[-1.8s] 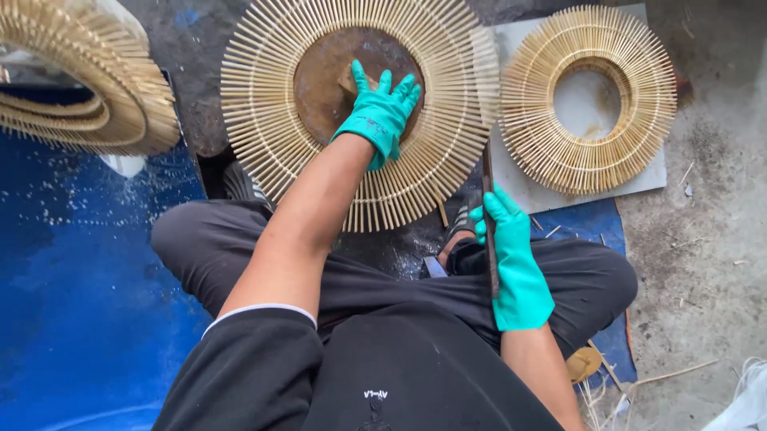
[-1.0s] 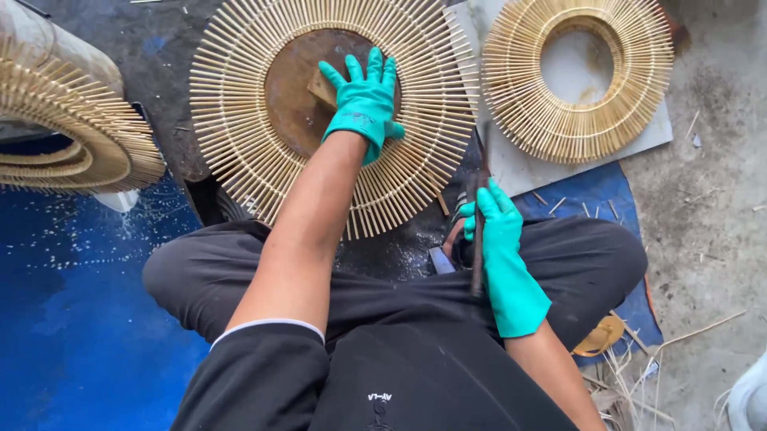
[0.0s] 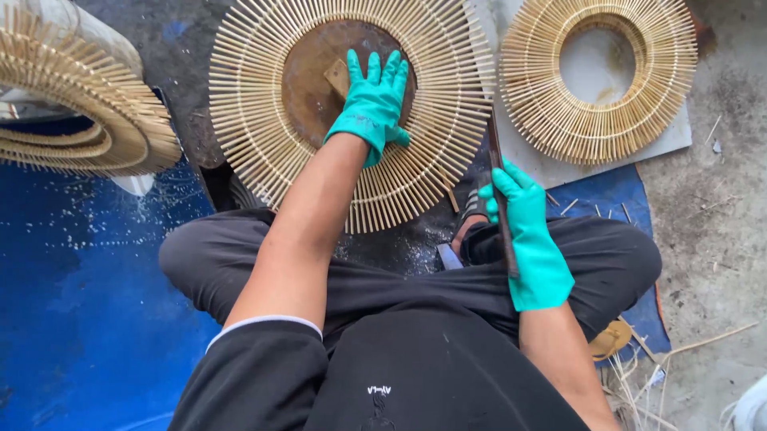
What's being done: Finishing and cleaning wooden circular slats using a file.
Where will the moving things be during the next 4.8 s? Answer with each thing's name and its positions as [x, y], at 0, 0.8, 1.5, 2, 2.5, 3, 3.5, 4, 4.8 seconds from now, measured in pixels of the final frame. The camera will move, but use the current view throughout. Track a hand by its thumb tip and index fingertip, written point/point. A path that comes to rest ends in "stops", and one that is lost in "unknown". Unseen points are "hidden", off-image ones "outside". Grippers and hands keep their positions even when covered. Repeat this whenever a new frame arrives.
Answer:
long dark metal file: [500, 194] [501, 192] [480, 234] [494, 221] [496, 202] [496, 210] [480, 215] [493, 215] [490, 194]
right hand: [503, 174]/[509, 158] [497, 179]/[500, 163] [483, 215]/[484, 199] [492, 202]/[491, 185] [497, 183]/[498, 168] [489, 188]/[488, 173] [486, 200]/[488, 185] [491, 192]/[490, 179] [494, 172]/[492, 162]

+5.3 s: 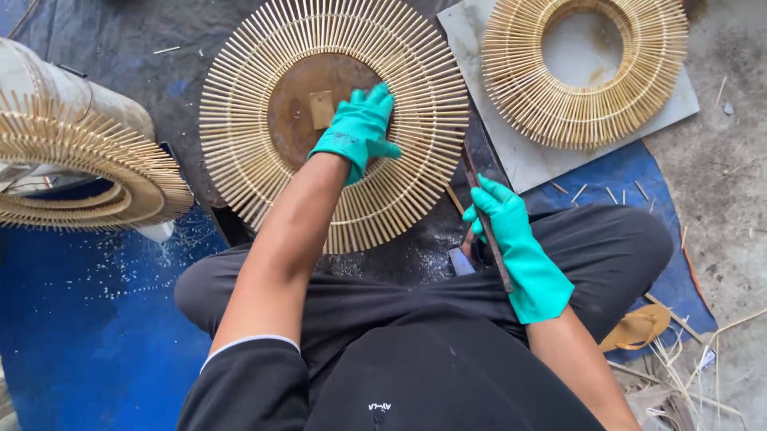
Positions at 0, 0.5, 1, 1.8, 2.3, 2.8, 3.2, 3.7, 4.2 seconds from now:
circular bamboo slat ring: [332, 116] [330, 105] [332, 109] [330, 101] [329, 102] [328, 97] [325, 101] [328, 98] [334, 103]
long dark metal file: [484, 215] [481, 211] [492, 202] [487, 190] [483, 205] [480, 190] [479, 184] [484, 182] [492, 191]
round wooden turntable with center block: [330, 114] [328, 103] [330, 107] [328, 98] [326, 99] [325, 95] [323, 98] [325, 95] [331, 99]
left hand: [389, 158]/[389, 87] [399, 135]/[383, 61] [399, 138]/[384, 64] [389, 152]/[388, 75] [389, 141]/[381, 67] [390, 137]/[379, 63] [388, 143]/[381, 67] [385, 151]/[378, 71] [385, 158]/[378, 92]
right hand: [478, 189]/[476, 177] [477, 189]/[476, 176] [485, 177]/[485, 165] [486, 163]/[485, 150] [473, 180]/[471, 166] [482, 170]/[480, 158] [477, 165]/[475, 154] [484, 159]/[483, 146] [484, 162]/[481, 150]

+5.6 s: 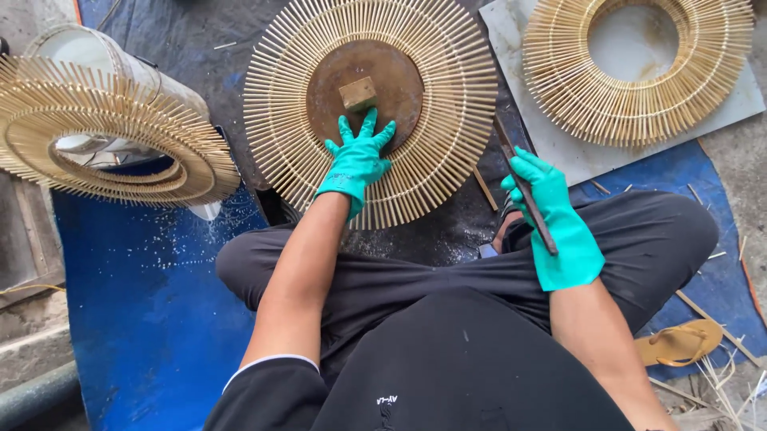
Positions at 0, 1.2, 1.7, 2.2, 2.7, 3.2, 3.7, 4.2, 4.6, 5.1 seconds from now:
long dark metal file: [524, 186] [519, 192] [527, 189] [528, 174] [514, 182] [522, 175] [539, 175] [535, 175] [522, 172] [519, 189]
round wooden turntable with center block: [364, 98] [357, 95] [360, 95] [366, 97] [362, 90] [359, 91] [362, 94] [363, 100] [360, 93] [349, 95]
left hand: [390, 166]/[394, 122] [388, 146]/[333, 109] [385, 149]/[335, 106] [380, 156]/[337, 107] [385, 145]/[337, 100] [380, 148]/[333, 96] [379, 149]/[335, 95] [376, 152]/[336, 97] [369, 139]/[333, 108] [377, 141]/[327, 118]
right hand: [513, 160]/[510, 149] [514, 163]/[513, 151] [519, 160]/[516, 149] [521, 161]/[519, 148] [517, 160]/[515, 152] [528, 154]/[527, 138] [535, 150]/[532, 137] [528, 149]/[525, 135] [519, 149]/[517, 136] [517, 170]/[514, 157]

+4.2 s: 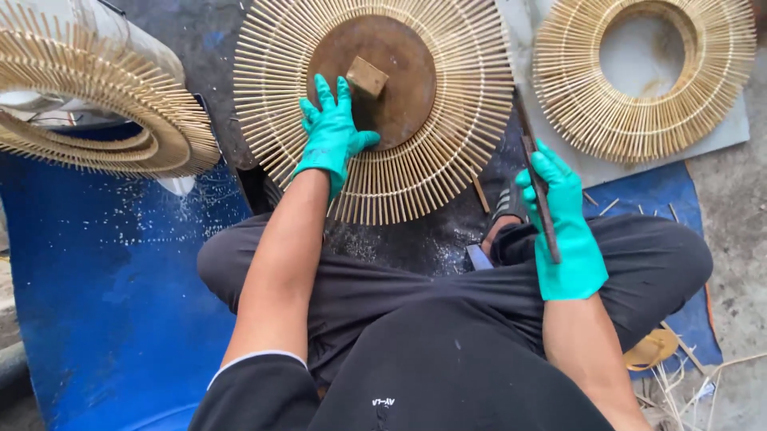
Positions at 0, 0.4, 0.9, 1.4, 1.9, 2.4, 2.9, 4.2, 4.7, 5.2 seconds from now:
circular bamboo slat ring: [373, 85] [371, 76] [367, 74] [374, 75] [369, 74] [370, 77] [376, 80] [389, 56] [391, 55] [401, 52]
long dark metal file: [537, 182] [525, 177] [521, 196] [525, 184] [517, 188] [517, 186] [520, 182] [525, 108] outside outside
round wooden turntable with center block: [372, 81] [368, 74] [355, 75] [362, 75] [362, 74] [360, 77] [363, 84] stops
left hand: [376, 138]/[339, 73] [370, 124]/[334, 85] [378, 127]/[327, 94] [377, 129]/[328, 92] [378, 127]/[329, 94] [382, 127]/[335, 93] [371, 136]/[336, 92] [309, 156]/[312, 147] [312, 157]/[314, 146] [311, 164]/[313, 153]
right hand: [535, 155]/[532, 139] [526, 154]/[524, 140] [523, 176]/[519, 161] [525, 167]/[520, 153] [522, 167]/[523, 150] [518, 165]/[518, 151] [520, 164]/[519, 148] [506, 121]/[538, 74] outside [366, 32]/[386, 18]

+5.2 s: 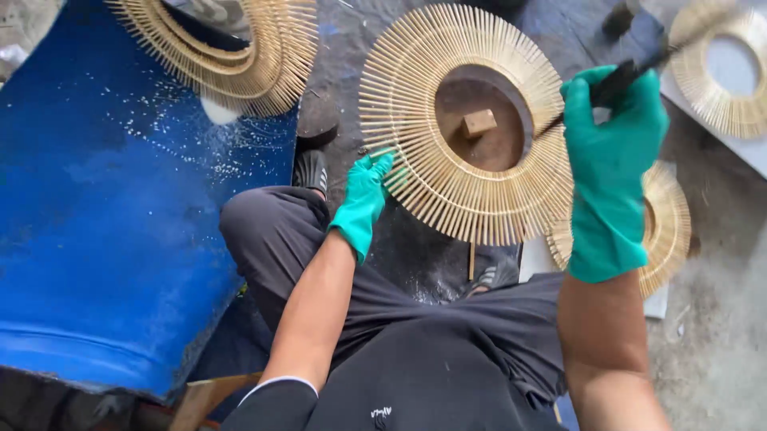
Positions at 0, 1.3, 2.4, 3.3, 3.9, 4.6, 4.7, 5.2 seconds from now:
circular bamboo slat ring: [476, 121] [645, 219] stops
long dark metal file: [629, 74] [603, 184] [498, 274] [532, 254] [543, 246] [541, 259] [533, 259] [540, 260]
left hand: [388, 159]/[393, 151] [407, 186]/[402, 183] [455, 171]/[462, 171] [449, 176]/[447, 168] [452, 192]/[451, 181] [470, 219]/[467, 200] [469, 221]/[467, 201] [471, 235]/[464, 214]
right hand: [580, 82]/[596, 82] [591, 195]/[598, 200] [517, 253]/[497, 226] [560, 233]/[533, 216] [546, 221]/[522, 211] [549, 239]/[526, 225] [552, 233]/[529, 217] [567, 236]/[538, 220]

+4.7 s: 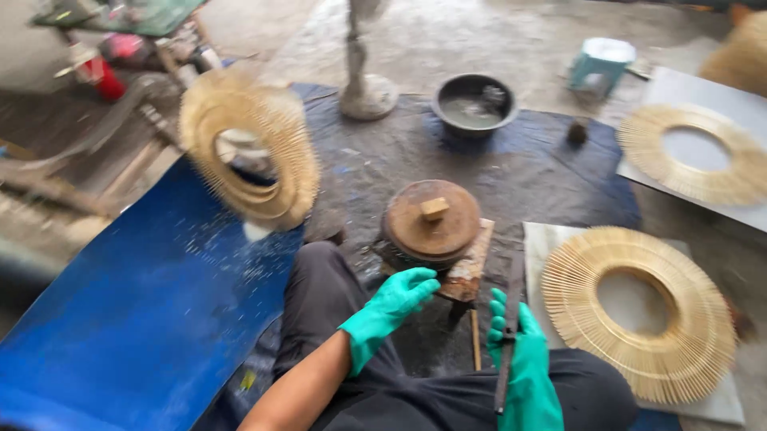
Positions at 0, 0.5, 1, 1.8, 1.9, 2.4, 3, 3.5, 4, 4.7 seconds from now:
long dark metal file: [509, 330] [512, 328] [518, 339] [517, 338] [525, 339] [521, 356] [506, 357] [478, 344] [482, 334] [493, 327]
left hand: [436, 287]/[438, 276] [441, 301]/[440, 290] [452, 311]/[454, 305] [452, 301]/[455, 295] [454, 303]/[455, 298] [469, 303]/[467, 292] [451, 297]/[452, 288] [431, 294]/[429, 284] [433, 291]/[432, 283] [434, 289]/[431, 276]
right hand: [518, 303]/[498, 292] [528, 301]/[502, 291] [525, 318]/[501, 310] [521, 322]/[502, 315] [529, 339]/[511, 335] [534, 345]/[510, 336] [512, 336]/[490, 331] [488, 319]/[465, 316] [493, 312]/[469, 309] [506, 303]/[482, 299]

